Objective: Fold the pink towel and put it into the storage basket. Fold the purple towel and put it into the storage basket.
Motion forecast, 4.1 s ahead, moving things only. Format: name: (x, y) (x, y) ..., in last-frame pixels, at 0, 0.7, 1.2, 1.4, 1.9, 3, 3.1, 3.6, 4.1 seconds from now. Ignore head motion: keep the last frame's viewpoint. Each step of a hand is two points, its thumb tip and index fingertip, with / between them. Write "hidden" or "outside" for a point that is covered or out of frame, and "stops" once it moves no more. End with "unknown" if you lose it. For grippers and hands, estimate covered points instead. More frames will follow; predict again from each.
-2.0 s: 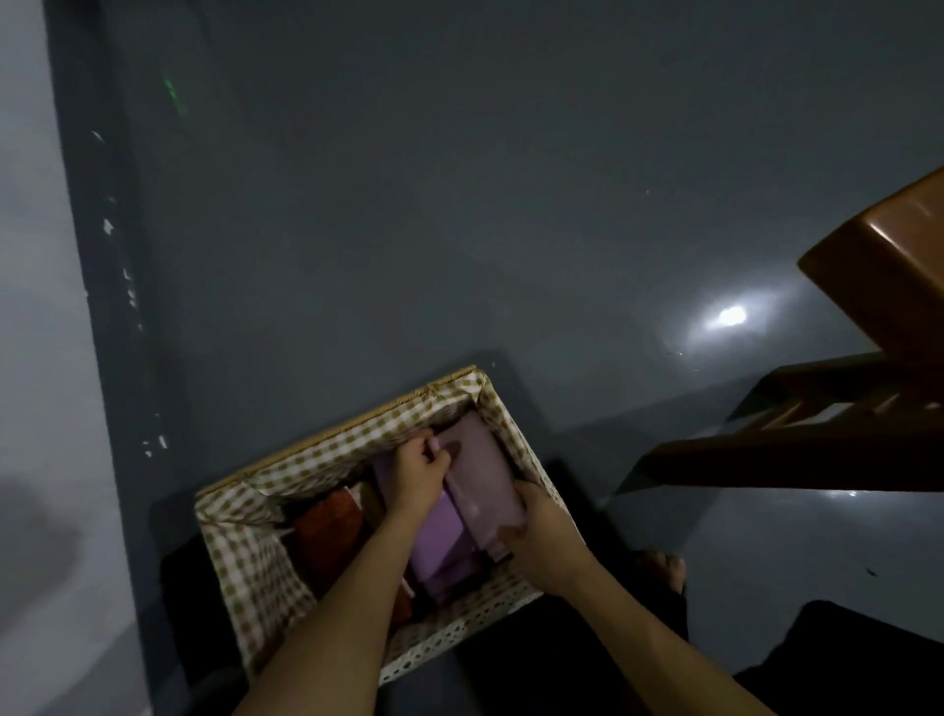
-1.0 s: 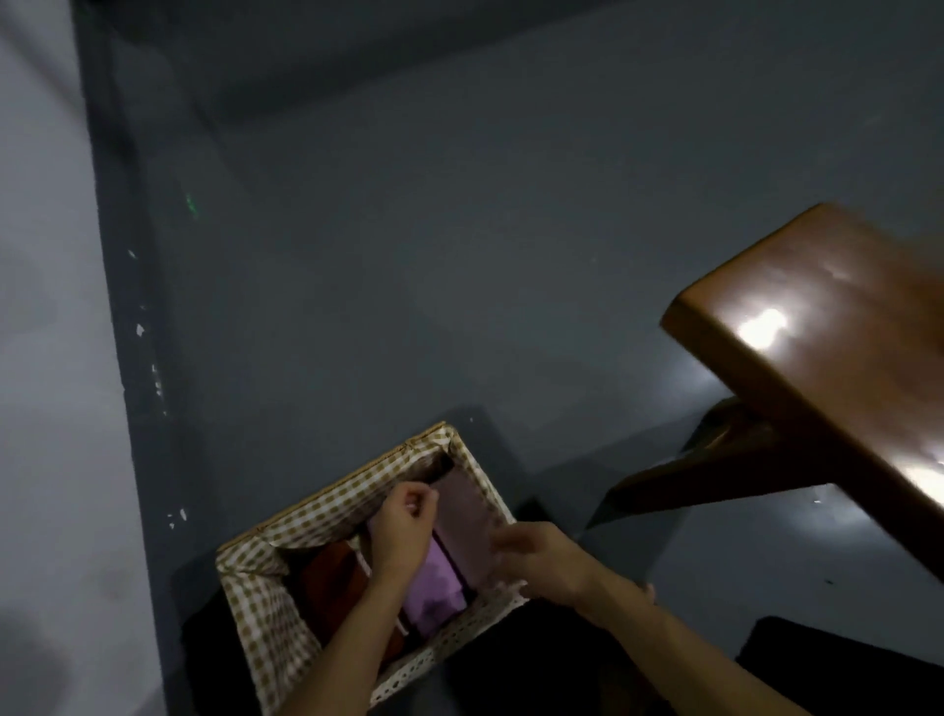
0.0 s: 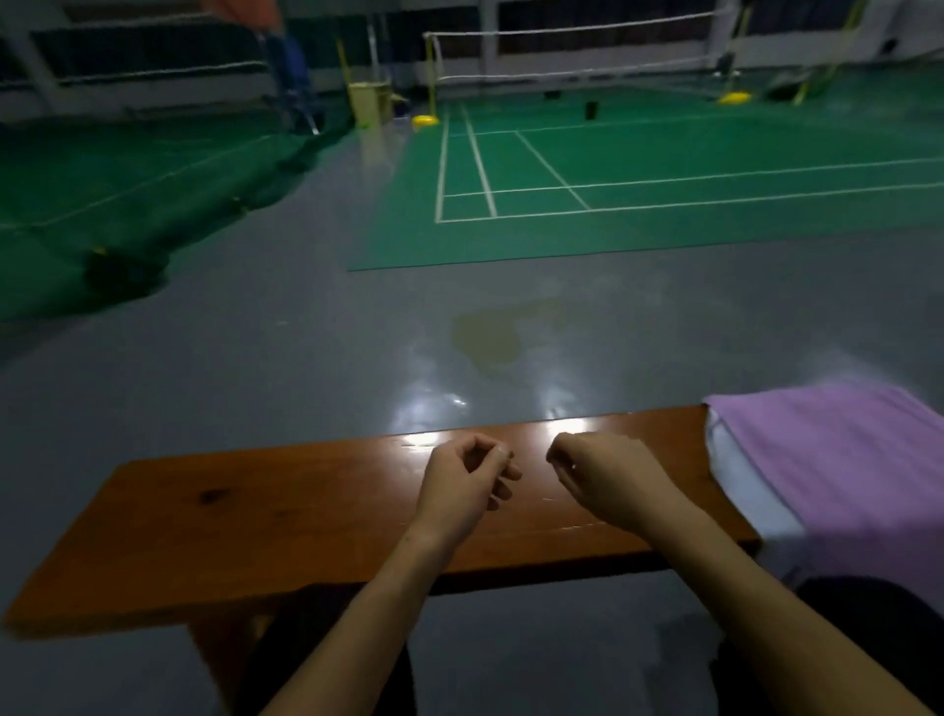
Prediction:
purple towel: (848, 472) (928, 449) (925, 444) (814, 462) (665, 493) (498, 496) (498, 499) (507, 502) (507, 504)
left hand: (501, 449)/(507, 462) (786, 464)/(786, 485) (717, 383)/(717, 384) (659, 413)/(658, 412) (532, 451)/(536, 451) (454, 491)/(427, 453) (444, 487)/(424, 453) (418, 481)/(394, 471) (423, 497)/(421, 470)
right hand: (555, 461)/(554, 464) (803, 477)/(812, 487) (798, 437)/(798, 434) (782, 457)/(799, 436) (737, 481)/(778, 459) (543, 489)/(546, 448) (551, 487)/(557, 448) (592, 466)/(611, 477) (583, 457)/(578, 435)

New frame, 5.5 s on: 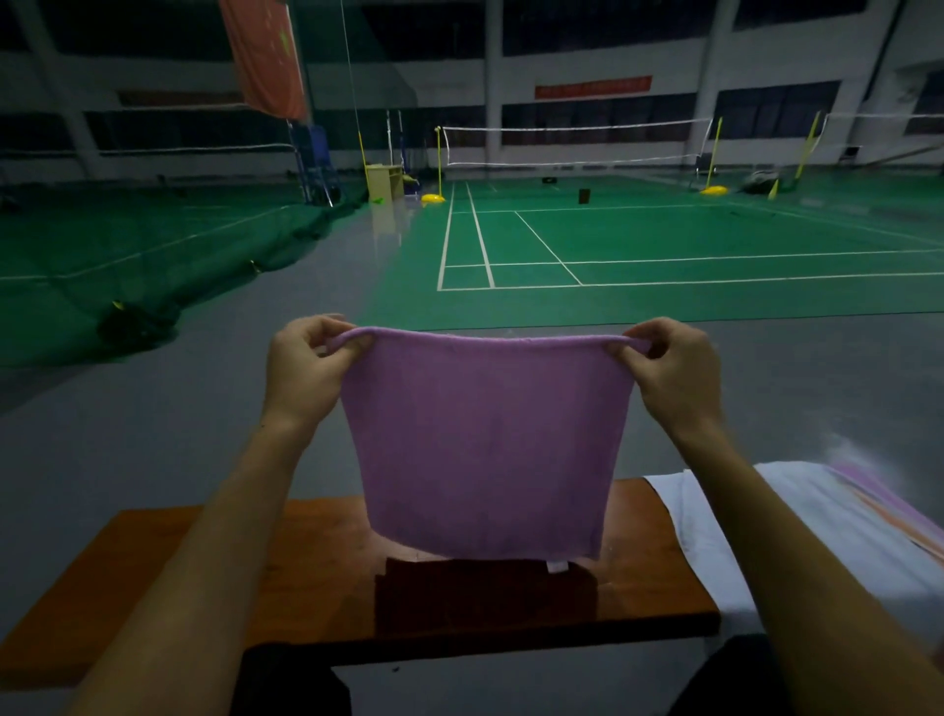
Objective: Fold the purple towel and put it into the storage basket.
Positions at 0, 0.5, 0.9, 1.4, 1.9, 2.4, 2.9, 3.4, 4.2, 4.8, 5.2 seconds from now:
purple towel: (487, 443) (491, 457) (496, 555) (483, 561) (477, 563) (488, 567) (450, 550) (445, 561) (460, 577) (443, 576) (450, 578)
left hand: (368, 334)/(358, 334) (345, 335)/(335, 346) (383, 433)/(364, 447) (395, 462)/(387, 470) (446, 536)/(429, 507) (426, 563)/(411, 547) (517, 544)/(524, 526) (511, 540)/(520, 524) (460, 505)/(466, 502) (432, 504)/(438, 500) (428, 524)/(426, 520)
right hand: (613, 343)/(625, 334) (671, 334)/(668, 361) (593, 424)/(608, 449) (553, 450)/(559, 469) (504, 517)/(514, 489) (565, 558)/(594, 546) (554, 537)/(562, 531) (516, 550)/(520, 533) (532, 550)/(526, 539) (489, 517)/(487, 510) (509, 523)/(504, 513)

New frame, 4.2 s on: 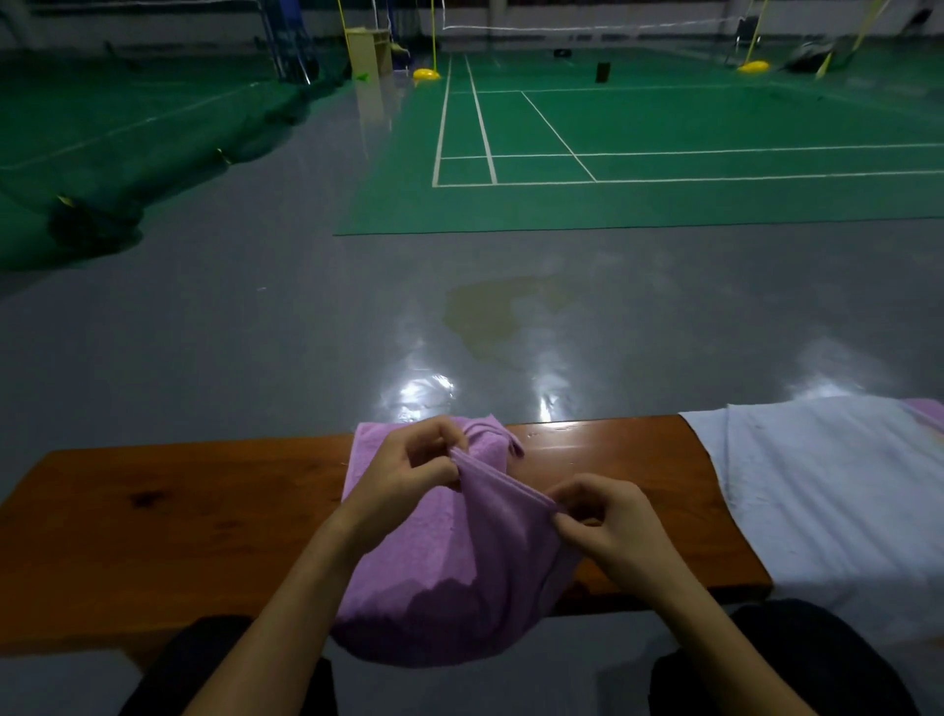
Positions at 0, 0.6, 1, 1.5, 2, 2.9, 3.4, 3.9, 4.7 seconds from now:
purple towel: (457, 546) (435, 547) (444, 547) (452, 530) (485, 449) (490, 520) (481, 537) (481, 536) (480, 509)
left hand: (457, 469)/(465, 463) (418, 469)/(426, 465) (415, 491)/(412, 489) (415, 421)/(402, 418) (402, 302)/(392, 297) (423, 414)/(420, 415) (417, 405)/(417, 388) (454, 507)/(452, 498) (465, 533)/(447, 476)
right hand: (548, 519)/(542, 506) (494, 479)/(491, 471) (520, 485)/(513, 473) (540, 436)/(541, 414) (574, 315)/(577, 318) (522, 421)/(527, 408) (519, 406)/(521, 390) (513, 517)/(506, 494) (499, 519)/(514, 459)

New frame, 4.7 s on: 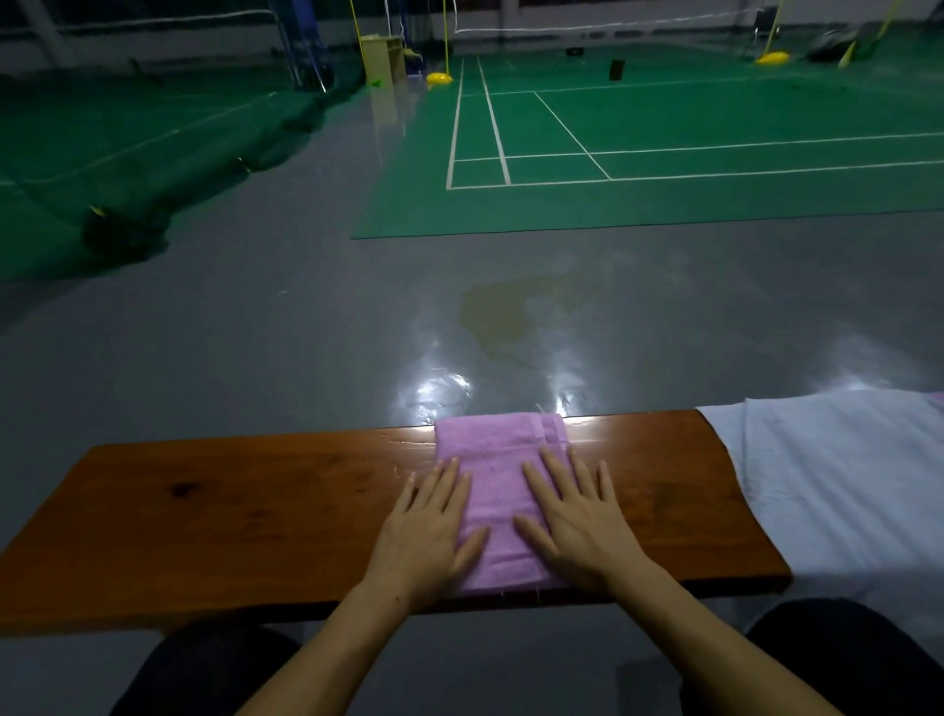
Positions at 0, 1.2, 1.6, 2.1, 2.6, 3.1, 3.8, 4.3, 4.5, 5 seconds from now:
purple towel: (499, 502) (505, 483) (523, 523) (517, 511) (518, 492) (509, 494) (503, 497) (509, 494) (509, 493) (506, 477)
left hand: (485, 524)/(466, 469) (462, 525)/(455, 518) (481, 541)/(477, 496) (459, 463)/(468, 459) (459, 433)/(462, 434) (451, 438)/(446, 441) (489, 515)/(477, 448) (479, 557)/(479, 523) (466, 570)/(476, 518) (458, 506)/(463, 500)
right hand: (517, 509)/(531, 452) (554, 520)/(561, 525) (558, 496)/(548, 511) (565, 494)/(553, 462) (560, 435)/(558, 427) (547, 448)/(560, 432) (516, 500)/(523, 442) (557, 524)/(553, 496) (550, 559)/(545, 501) (561, 507)/(559, 497)

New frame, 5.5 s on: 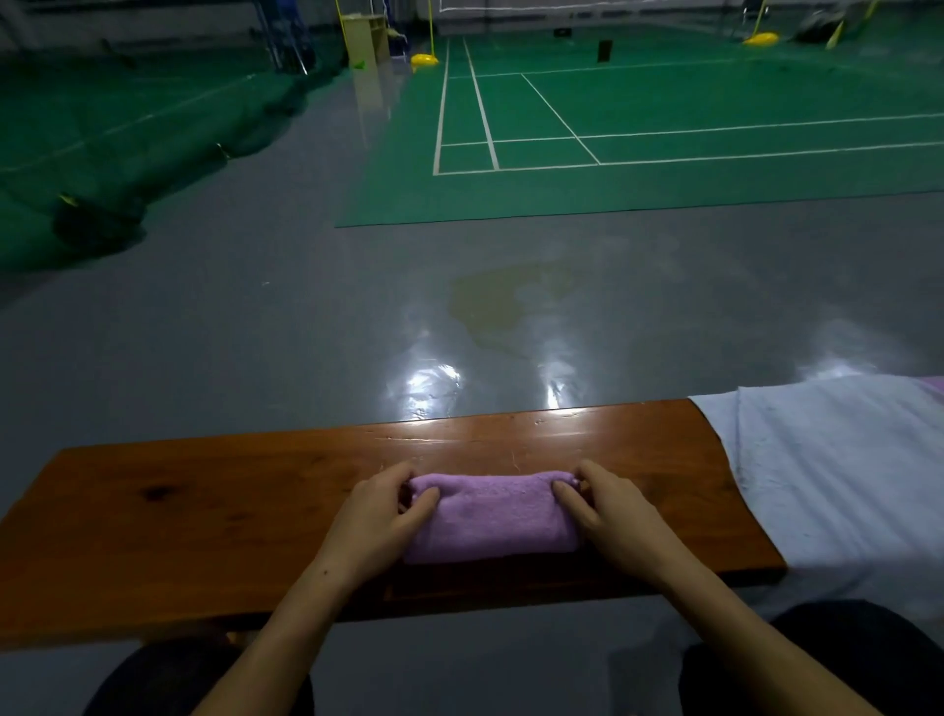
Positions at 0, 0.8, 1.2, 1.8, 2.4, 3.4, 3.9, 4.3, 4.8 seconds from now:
purple towel: (493, 515) (482, 511) (480, 537) (469, 520) (374, 476) outside outside outside outside
left hand: (435, 487)/(428, 495) (466, 499)/(447, 460) (442, 484)/(407, 495) (436, 482)/(419, 466) (343, 432)/(318, 430) outside outside outside outside
right hand: (554, 484)/(558, 485) (498, 510)/(510, 455) (503, 525)/(534, 523) (465, 494)/(483, 511) (430, 497)/(437, 464) outside outside outside outside

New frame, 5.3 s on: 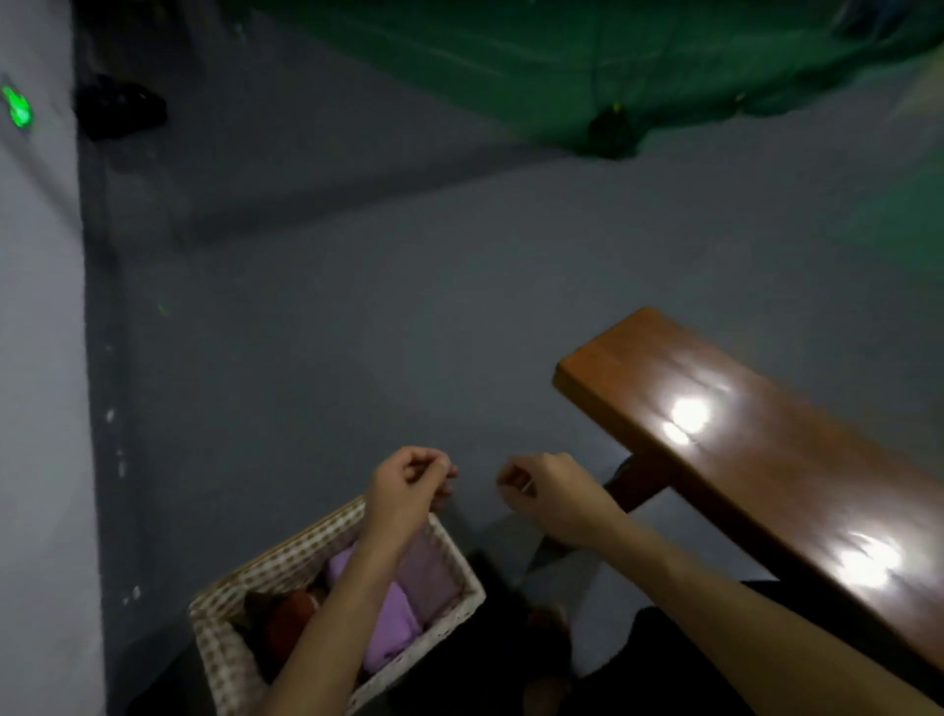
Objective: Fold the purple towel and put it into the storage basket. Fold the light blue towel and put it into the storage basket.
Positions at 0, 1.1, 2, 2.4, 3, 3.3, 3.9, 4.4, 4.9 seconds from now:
light blue towel: outside outside outside outside (897, 652) (902, 664) (903, 656) stops
left hand: (441, 465)/(442, 469) outside outside outside outside outside outside outside outside
right hand: (501, 489)/(502, 488) outside outside outside outside outside outside outside outside

